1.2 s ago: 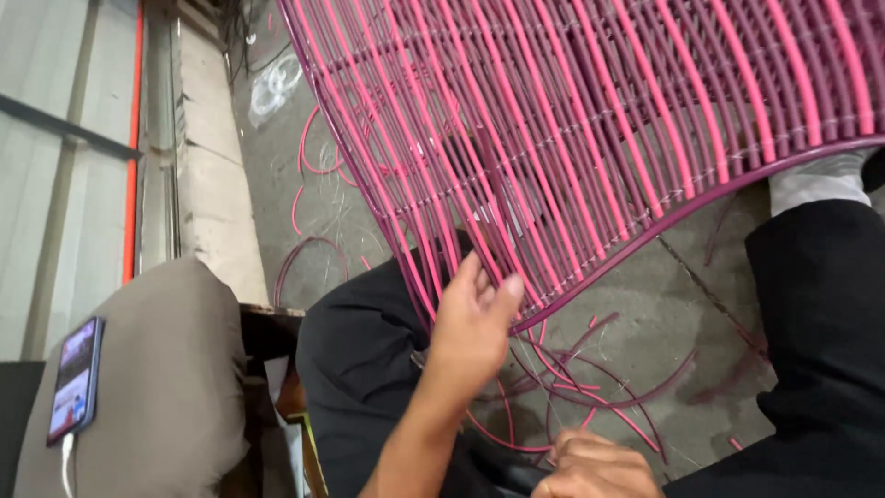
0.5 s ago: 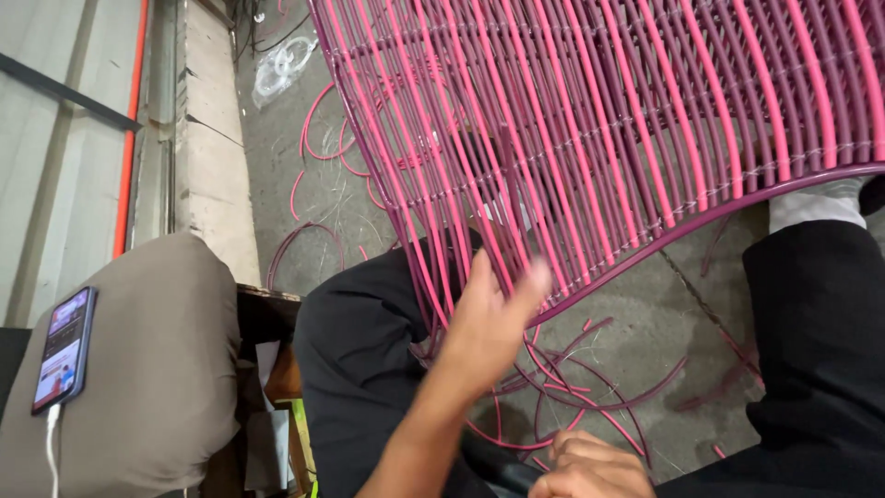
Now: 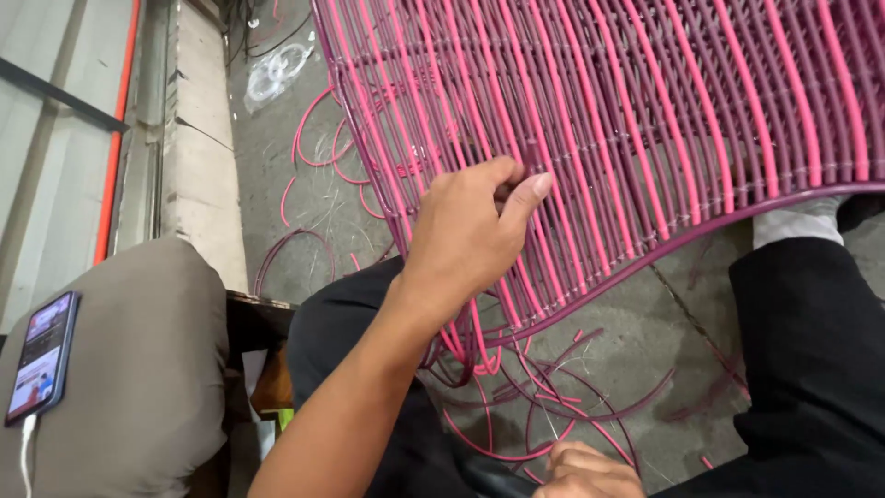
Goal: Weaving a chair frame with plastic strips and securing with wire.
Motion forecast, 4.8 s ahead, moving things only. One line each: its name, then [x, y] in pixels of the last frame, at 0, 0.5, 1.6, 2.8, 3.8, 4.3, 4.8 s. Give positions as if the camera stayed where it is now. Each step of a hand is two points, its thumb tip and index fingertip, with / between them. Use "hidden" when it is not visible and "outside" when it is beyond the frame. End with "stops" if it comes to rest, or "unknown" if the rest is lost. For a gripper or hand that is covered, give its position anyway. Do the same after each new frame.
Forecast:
thin metal wire: [548, 419] [552, 418] [561, 393] [558, 417] [551, 421] [539, 384] [560, 385]
pink plastic weaving strip: hidden hidden [443, 248] [443, 248] [443, 248] [410, 293] [443, 276]
purple plastic weaving strip: [534, 187] [523, 191] [518, 185] [544, 197] [491, 184] stops
left hand: [545, 177]/[518, 183] [517, 185]/[518, 208] [524, 281]/[504, 250] [533, 268]/[501, 234] [524, 309]/[500, 274] [470, 336]/[472, 312] [496, 295]/[491, 289]
right hand: outside/[550, 496] outside outside/[573, 496] outside outside outside/[545, 495] outside

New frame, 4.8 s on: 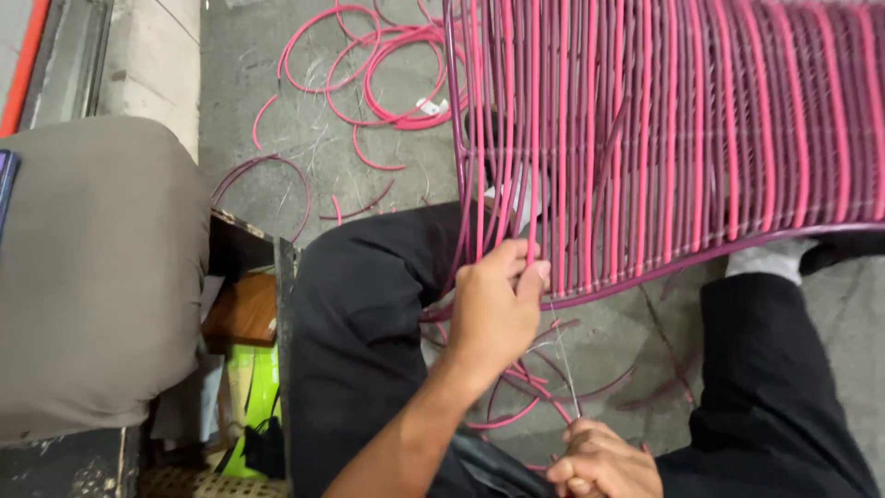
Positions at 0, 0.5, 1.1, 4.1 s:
thin metal wire: [566, 362] [567, 363] [563, 361] [581, 347]
pink plastic weaving strip: [532, 228] [542, 271] [533, 271] [566, 243]
left hand: [547, 263]/[537, 257] [540, 336]/[547, 346] [546, 334]/[546, 350] [563, 311]/[571, 335]

